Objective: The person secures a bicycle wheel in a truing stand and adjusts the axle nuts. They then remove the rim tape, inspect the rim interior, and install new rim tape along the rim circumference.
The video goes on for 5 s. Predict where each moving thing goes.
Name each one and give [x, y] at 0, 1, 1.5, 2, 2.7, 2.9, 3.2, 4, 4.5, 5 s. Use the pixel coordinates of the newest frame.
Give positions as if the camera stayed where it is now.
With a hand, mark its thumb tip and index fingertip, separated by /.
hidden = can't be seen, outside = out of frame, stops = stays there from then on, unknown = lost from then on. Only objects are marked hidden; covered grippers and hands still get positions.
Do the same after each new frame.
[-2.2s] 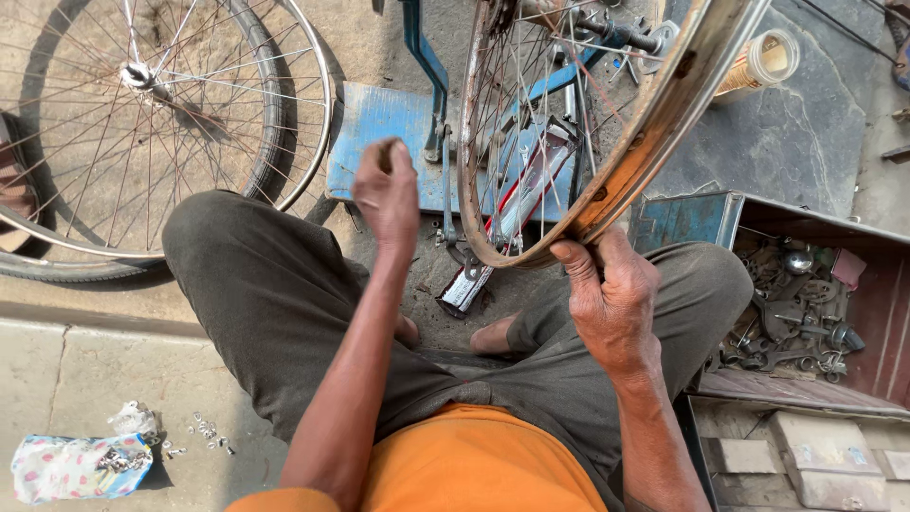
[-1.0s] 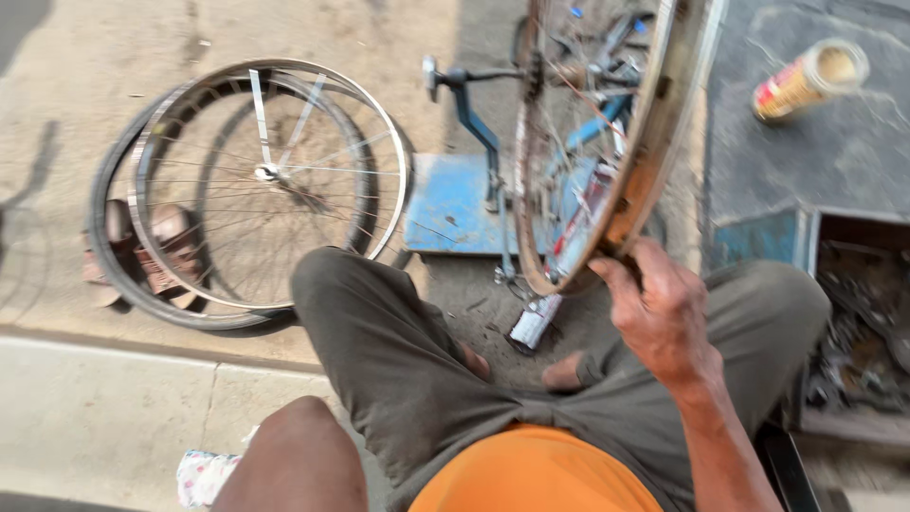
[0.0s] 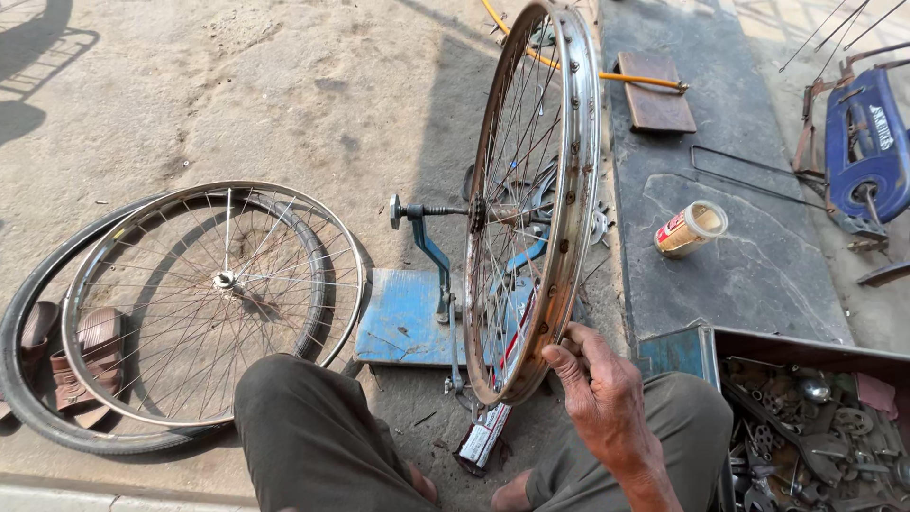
rusty spoked bicycle wheel: [533, 206] [539, 273] [542, 278] [528, 277] [502, 278] [541, 285] [543, 281] [532, 276] [508, 275] [530, 276]
ring-shaped metal spoke wrench: hidden hidden hidden hidden hidden hidden hidden hidden [520, 400] [539, 403]
left hand: outside/[408, 511] [447, 341]/[450, 371] [444, 341]/[451, 371] [438, 336]/[451, 367] [437, 340]/[448, 361] [438, 341]/[448, 354] [441, 342]/[447, 349] [443, 340]/[447, 348] [443, 340]/[443, 346] [431, 306]/[416, 305]
right hand: [551, 353]/[564, 330] [495, 452]/[494, 433] [492, 430]/[497, 413] [491, 413]/[507, 379] [556, 354]/[563, 340] [479, 430]/[483, 411] [490, 418]/[497, 407] [489, 407]/[506, 375] [490, 387]/[507, 352] [511, 397]/[520, 383]

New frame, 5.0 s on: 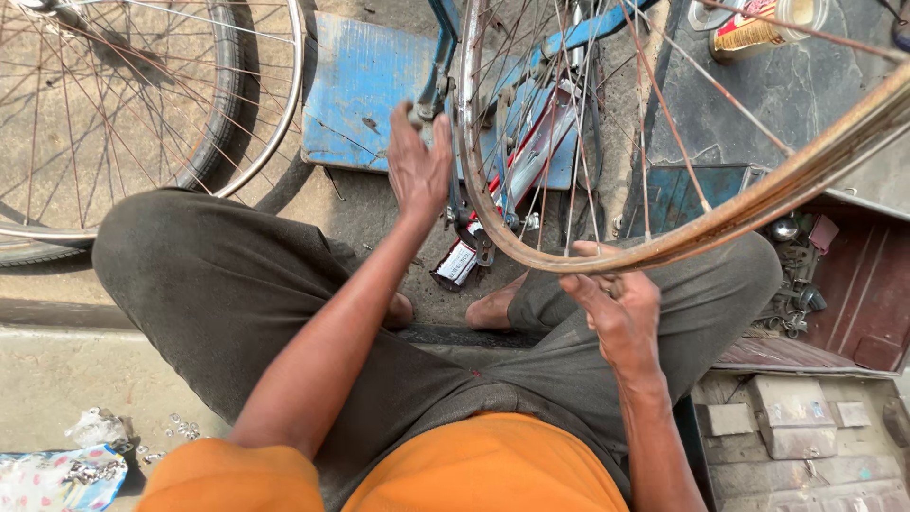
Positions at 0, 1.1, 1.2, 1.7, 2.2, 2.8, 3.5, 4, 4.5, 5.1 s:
rusty spoked bicycle wheel: [640, 100] [641, 107] [641, 110] [636, 114] [633, 109] [635, 122] [631, 119] [627, 121] [618, 92] [606, 18]
ring-shaped metal spoke wrench: [609, 286] [536, 216] [539, 215] [547, 221] [533, 222] [591, 235] [537, 211] [539, 204] [527, 214] [515, 210]
left hand: [447, 117]/[417, 108] [538, 167]/[518, 130] [542, 168]/[521, 138] [547, 170]/[524, 144] [518, 141]/[507, 91] [600, 167]/[556, 181] [547, 170]/[521, 144] [554, 162]/[531, 166] [552, 159]/[518, 171] [542, 158]/[510, 163]
right hand: [573, 276]/[580, 252] [550, 220]/[550, 196] [552, 220]/[551, 196] [562, 226]/[566, 201] [543, 227]/[548, 204] [605, 244]/[615, 219] [554, 219]/[558, 194] [556, 211]/[561, 188] [542, 213]/[541, 194] [524, 215]/[524, 196]

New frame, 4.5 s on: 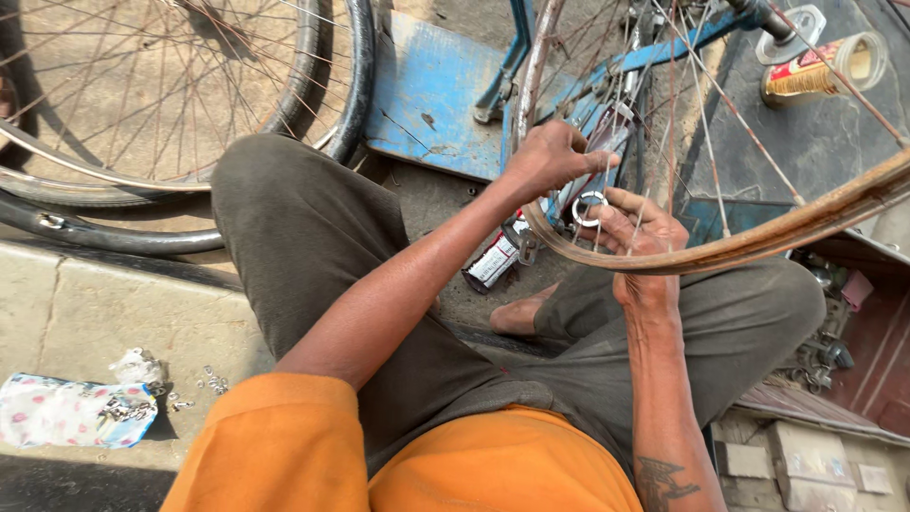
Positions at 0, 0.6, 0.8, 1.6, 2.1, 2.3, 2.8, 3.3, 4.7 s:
rusty spoked bicycle wheel: [697, 100] [692, 29] [706, 3] outside outside [734, 6] [749, 47] [736, 80] [717, 107]
ring-shaped metal spoke wrench: [589, 209] [573, 207] [572, 194] [580, 208] [585, 213] [587, 214] [593, 219] [616, 184] [622, 195]
left hand: [617, 162]/[578, 172] [605, 161]/[569, 164] [602, 163]/[572, 154] [591, 187]/[575, 195] [581, 225]/[572, 216] [579, 222]/[554, 207] [605, 202]/[586, 209] [597, 162]/[594, 180] [602, 157]/[597, 171]
right hand: [605, 209]/[605, 192] [582, 212]/[583, 195] [580, 206]/[578, 192] [581, 218]/[582, 201] [614, 235]/[601, 217] [603, 238]/[589, 220] [606, 220]/[595, 206] [636, 194]/[638, 175] [637, 206]/[644, 185]

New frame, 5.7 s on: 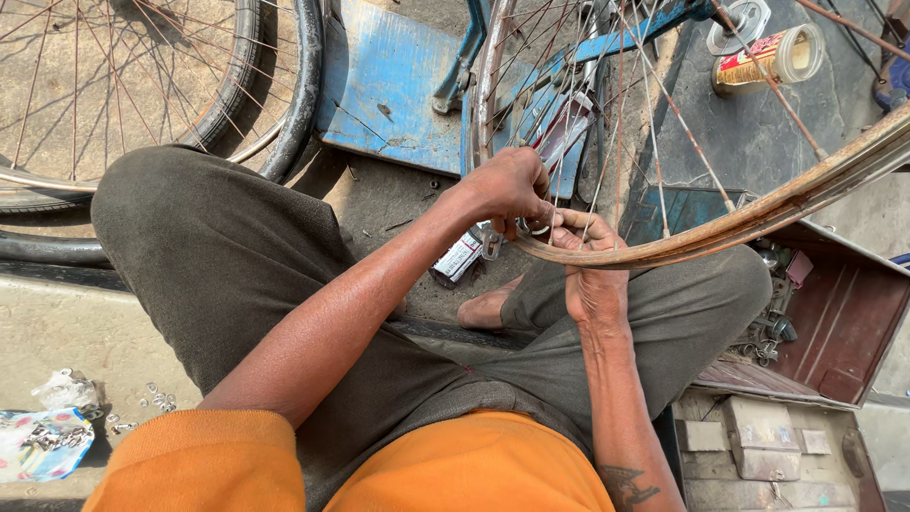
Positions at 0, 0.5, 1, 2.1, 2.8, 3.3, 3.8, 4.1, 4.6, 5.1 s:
ring-shaped metal spoke wrench: [537, 223] [550, 223] [556, 224] [559, 214] [597, 174] [597, 178] [592, 175] [591, 168] [594, 170] [583, 169]
left hand: [553, 221]/[531, 216] [563, 200]/[540, 213] [560, 210]/[571, 200] [563, 182]/[554, 199] [578, 166]/[577, 170] [580, 161]/[571, 183] [563, 155]/[565, 162] [565, 154]/[564, 167] stops
right hand: [561, 229]/[561, 214] [565, 223]/[551, 224] [583, 232]/[564, 225] [566, 216]/[578, 188] [623, 164]/[616, 158] [591, 190]/[591, 170] [618, 165]/[603, 150] [618, 158]/[604, 142] [621, 164]/[612, 148] [618, 166]/[607, 158]

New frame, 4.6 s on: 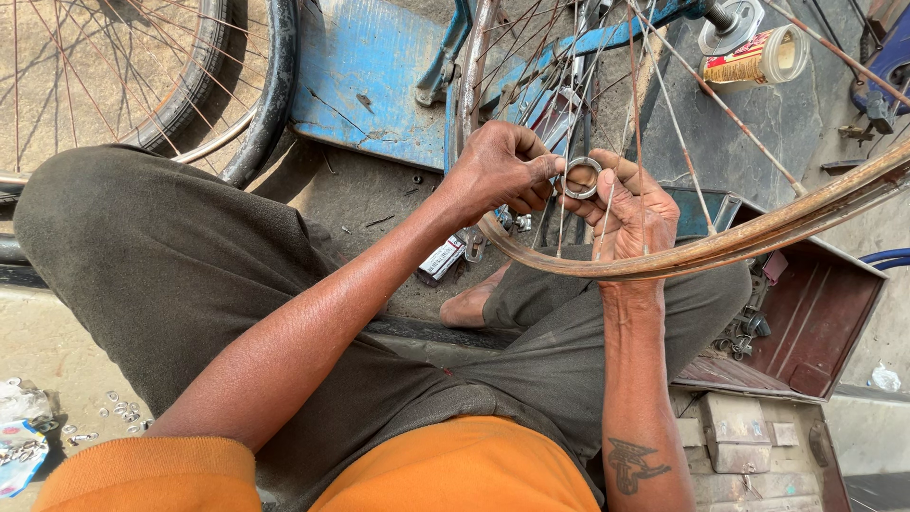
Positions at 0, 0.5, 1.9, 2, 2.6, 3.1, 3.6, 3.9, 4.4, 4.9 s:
rusty spoked bicycle wheel: [654, 107] [645, 113] [644, 120] [643, 121] [651, 111] [671, 72] outside outside [665, 1] [618, 38]
ring-shaped metal spoke wrench: [582, 178] [568, 178] [559, 191] [555, 196] [529, 220] hidden hidden hidden hidden [811, 437]
left hand: [559, 164]/[550, 170] [555, 166]/[545, 175] [549, 161]/[547, 177] [552, 164]/[546, 177] [541, 196]/[532, 192] [543, 220]/[527, 207] [554, 209]/[520, 203] [546, 190]/[523, 185] [572, 201]/[528, 162] [538, 215]/[519, 176]
right hand: [609, 173]/[600, 155] [606, 176]/[595, 166] [575, 201]/[585, 179] [566, 208]/[576, 189] [531, 223]/[540, 207] [539, 234]/[539, 213] [528, 210]/[515, 196] [535, 200]/[530, 181] [595, 221]/[586, 205] [760, 403]/[764, 381]

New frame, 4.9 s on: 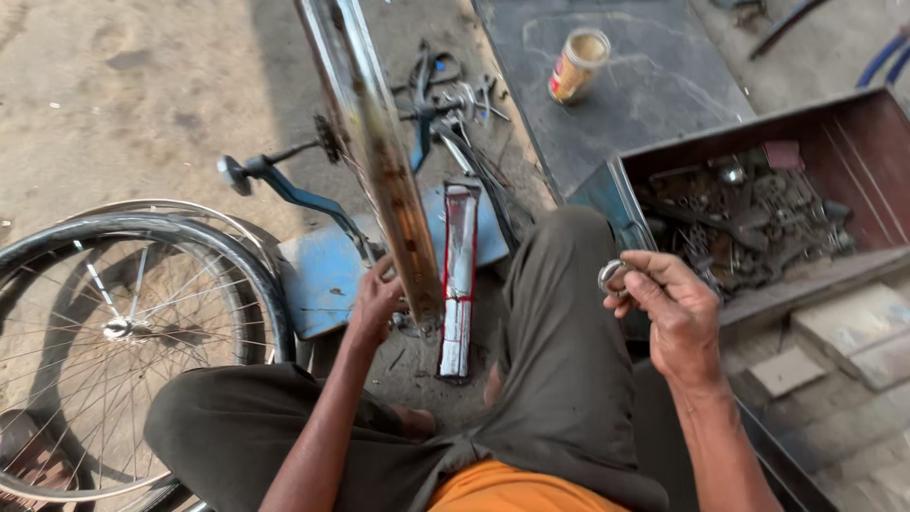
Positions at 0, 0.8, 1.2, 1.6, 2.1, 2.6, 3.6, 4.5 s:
rusty spoked bicycle wheel: [373, 149] [360, 158] [348, 123] [293, 132] [305, 165] [327, 129] [370, 122] [358, 134]
ring-shaped metal spoke wrench: [614, 277] [667, 443] [679, 399] hidden hidden hidden hidden hidden
steel pliers: [491, 97] [491, 97] [491, 97] [491, 97] [499, 100] [543, 70] [447, 195] [436, 183]
left hand: [413, 270]/[403, 255] [426, 255]/[416, 251] [436, 238]/[432, 240] [411, 259]/[407, 261] [422, 258]/[416, 269] [434, 216]/[433, 227] [427, 206]/[417, 205] [435, 226]/[411, 219]
right hand: [634, 279]/[626, 261] [659, 420]/[661, 417] [593, 218]/[591, 218] [506, 112]/[508, 107] [491, 95]/[491, 92] [541, 70]/[557, 50] [487, 176]/[483, 189] [471, 165]/[479, 163]

